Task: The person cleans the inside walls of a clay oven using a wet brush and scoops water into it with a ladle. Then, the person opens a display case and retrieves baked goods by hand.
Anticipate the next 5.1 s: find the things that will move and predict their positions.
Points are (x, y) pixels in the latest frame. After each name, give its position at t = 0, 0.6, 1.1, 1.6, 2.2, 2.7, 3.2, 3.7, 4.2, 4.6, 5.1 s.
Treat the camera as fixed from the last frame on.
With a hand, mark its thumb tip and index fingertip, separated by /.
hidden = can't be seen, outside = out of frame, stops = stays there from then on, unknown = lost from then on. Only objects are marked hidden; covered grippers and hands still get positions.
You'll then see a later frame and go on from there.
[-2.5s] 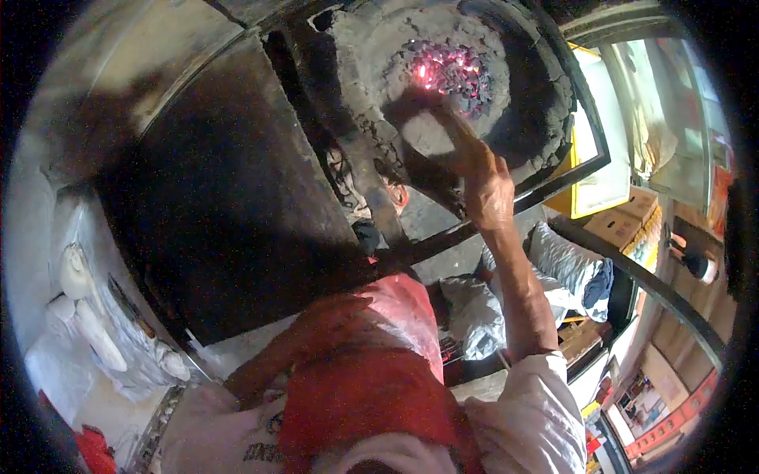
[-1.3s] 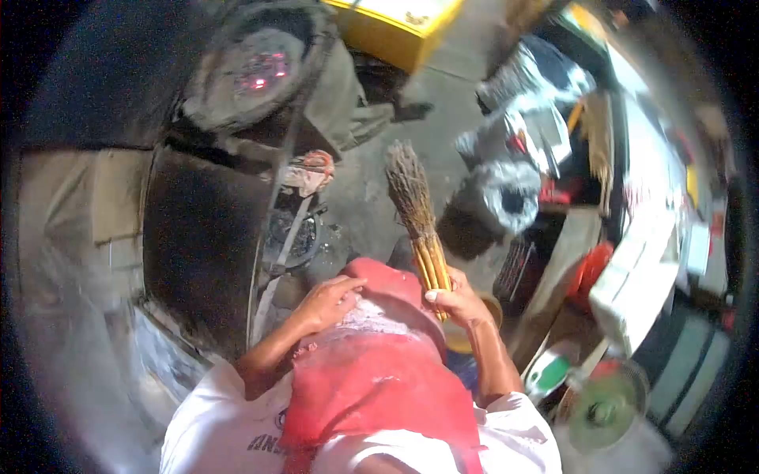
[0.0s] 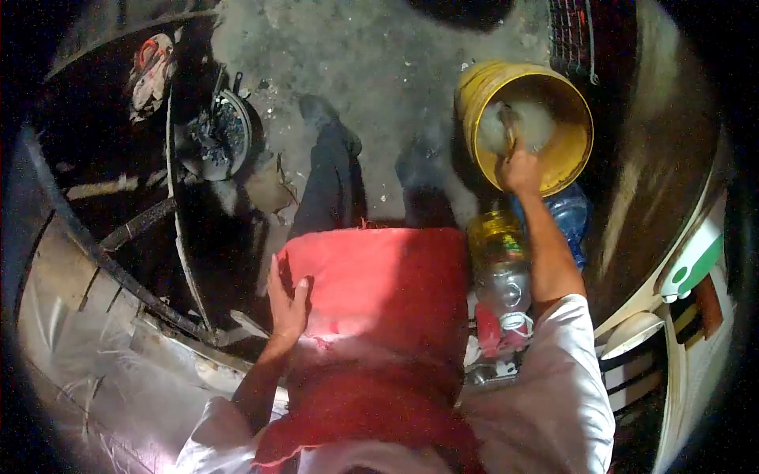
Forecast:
bundled straw brush: (512, 133) (499, 138) (511, 187) (521, 194) (585, 249) hidden hidden hidden hidden hidden hidden
left hand: (303, 282)/(274, 256) (288, 272)/(266, 247) (287, 278)/(279, 256) (282, 284)/(278, 264) (225, 334)/(225, 307) (187, 278)/(197, 261) (217, 281)/(226, 262) (162, 249)/(177, 235) (163, 252)/(182, 239) (163, 249)/(185, 237) (148, 246)/(173, 234)
right hand: (503, 159)/(517, 146) (497, 151)/(509, 143) (519, 196)/(533, 187) (520, 215)/(538, 203) (581, 295)/(567, 307) unknown

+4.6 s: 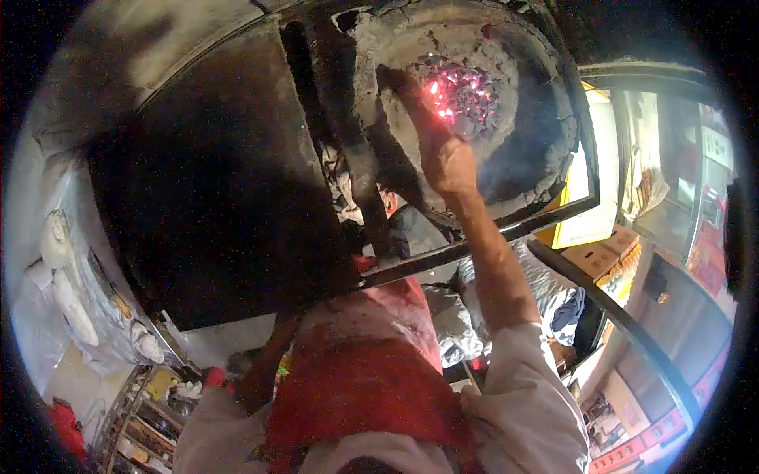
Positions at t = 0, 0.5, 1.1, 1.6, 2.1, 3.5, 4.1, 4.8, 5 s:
bundled straw brush: (421, 113) (424, 74) (435, 52) (450, 53) (413, 63) (444, 145) (478, 156) (492, 232) (475, 118)
left hand: (299, 309)/(298, 305) (305, 310)/(305, 308) (310, 321)/(309, 313) (313, 319)/(310, 314) (312, 313)/(313, 308) (301, 310)/(300, 303) (305, 308)/(302, 300) (298, 304)/(299, 301) (295, 302)/(293, 298)
right hand: (433, 151)/(434, 147) (448, 85)/(452, 76) (455, 53)/(445, 46) (471, 54)/(459, 45) (436, 70)/(436, 64) (473, 177)/(475, 172) (502, 198)/(500, 184) (547, 246)/(538, 228) (504, 137)/(494, 129)

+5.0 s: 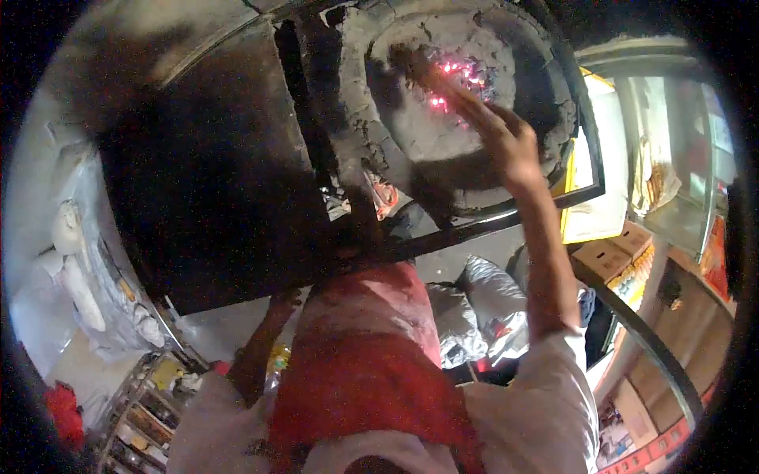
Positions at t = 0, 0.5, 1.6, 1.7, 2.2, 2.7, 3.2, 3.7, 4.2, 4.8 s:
bundled straw brush: (457, 97) (447, 151) (506, 165) (516, 160) (536, 125) (507, 144) (531, 81) (522, 101) (537, 82) (559, 119)
left hand: (295, 293)/(294, 289) (299, 295)/(299, 291) (309, 297)/(308, 289) (310, 295)/(309, 288) (313, 297)/(310, 292) (314, 297)/(313, 292) (308, 300)/(306, 294) (317, 308)/(314, 300) (306, 303)/(307, 295) (305, 300)/(306, 294)
right hand: (486, 114)/(478, 108) (487, 179)/(482, 161) (548, 176)/(540, 167) (554, 170)/(548, 159) (550, 148)/(548, 136) (534, 179)/(537, 168) (544, 100)/(550, 96) (538, 123)/(537, 115) (557, 86)/(551, 89) (566, 125)/(563, 119)

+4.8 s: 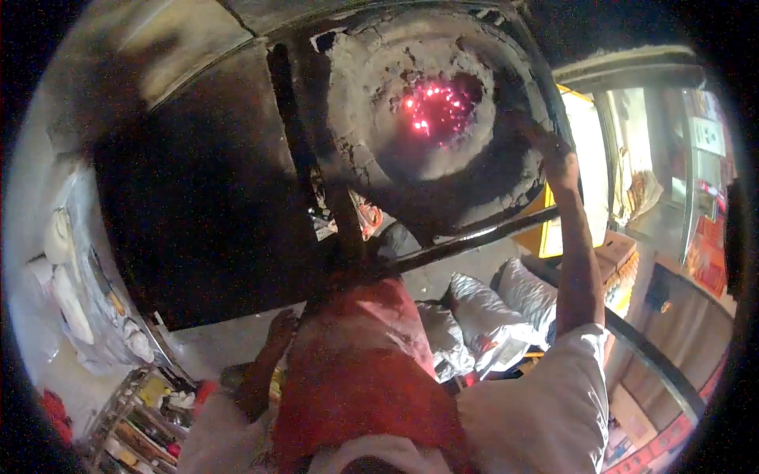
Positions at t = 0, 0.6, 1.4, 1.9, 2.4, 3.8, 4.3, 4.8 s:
bundled straw brush: (537, 137) (479, 319) (385, 326) (323, 338) (296, 295) (262, 260) stops
long-handled metal ladle: hidden hidden hidden hidden hidden (311, 213) (333, 200) (300, 246)
left hand: (294, 318)/(294, 312) (291, 307)/(288, 300) (302, 379)/(300, 370) (285, 392)/(286, 385) (304, 375)/(297, 369) (313, 346)/(315, 339) (306, 369)/(301, 363) (303, 373)/(296, 367)
right hand: (542, 143)/(539, 138) (461, 348)/(459, 353) (394, 370)/(392, 366) (328, 377)/(330, 370) (297, 320)/(303, 319) (325, 238)/(330, 234) (352, 214)/(352, 210) (314, 264)/(319, 267)

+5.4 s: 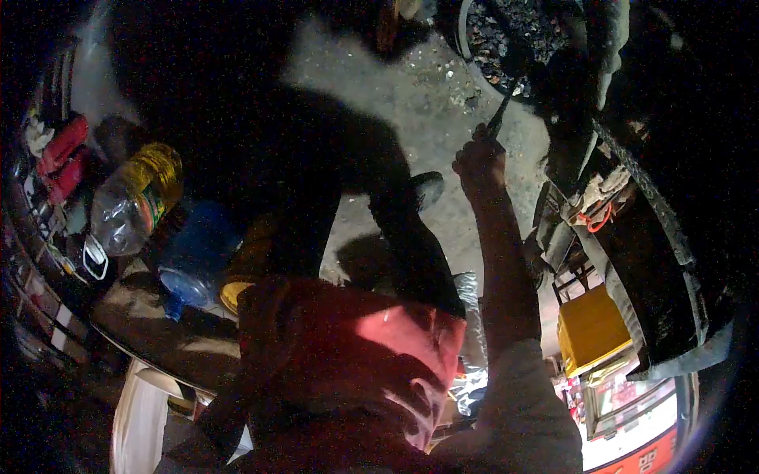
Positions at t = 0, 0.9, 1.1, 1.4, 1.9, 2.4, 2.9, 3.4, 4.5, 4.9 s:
long-handled metal ladle: (505, 101) (516, 107) (513, 105) (492, 83) (496, 83) (492, 85) (490, 159) (531, 443) (686, 361) (681, 348)
left hand: (291, 318)/(280, 295) (299, 313)/(282, 279) (300, 311)/(284, 279) (300, 311)/(285, 279) (296, 310)/(285, 282) (295, 308)/(286, 284) (303, 310)/(297, 286) (293, 365)/(288, 342) (495, 325)/(472, 301) (492, 366)/(473, 347)
right hand: (484, 131)/(479, 138) (518, 151)/(512, 149) (509, 146)/(504, 147) (480, 129)/(473, 127) (481, 120)/(480, 114) (484, 120)/(480, 116) (479, 226)/(477, 214) outside/(491, 473) (664, 388)/(662, 383) (661, 379)/(661, 364)

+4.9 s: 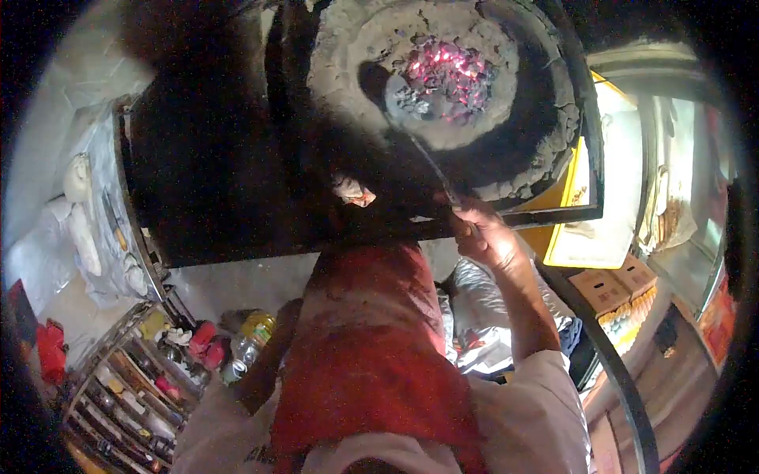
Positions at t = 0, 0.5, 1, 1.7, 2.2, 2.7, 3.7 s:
long-handled metal ladle: (427, 156) (425, 153) (419, 180) (447, 205) (473, 208) (442, 202) (442, 194)
left hand: (306, 308)/(305, 305) (307, 302)/(308, 298) (300, 290)/(299, 287) (290, 281)/(290, 277) (282, 278)/(287, 272) (280, 278)/(284, 277) (282, 275)/(285, 271)
right hand: (460, 206)/(442, 197) (457, 206)/(448, 200) (456, 225)/(442, 225) (480, 269)/(475, 257) (476, 249)/(479, 245) (464, 231)/(463, 244) (465, 219)/(463, 224)

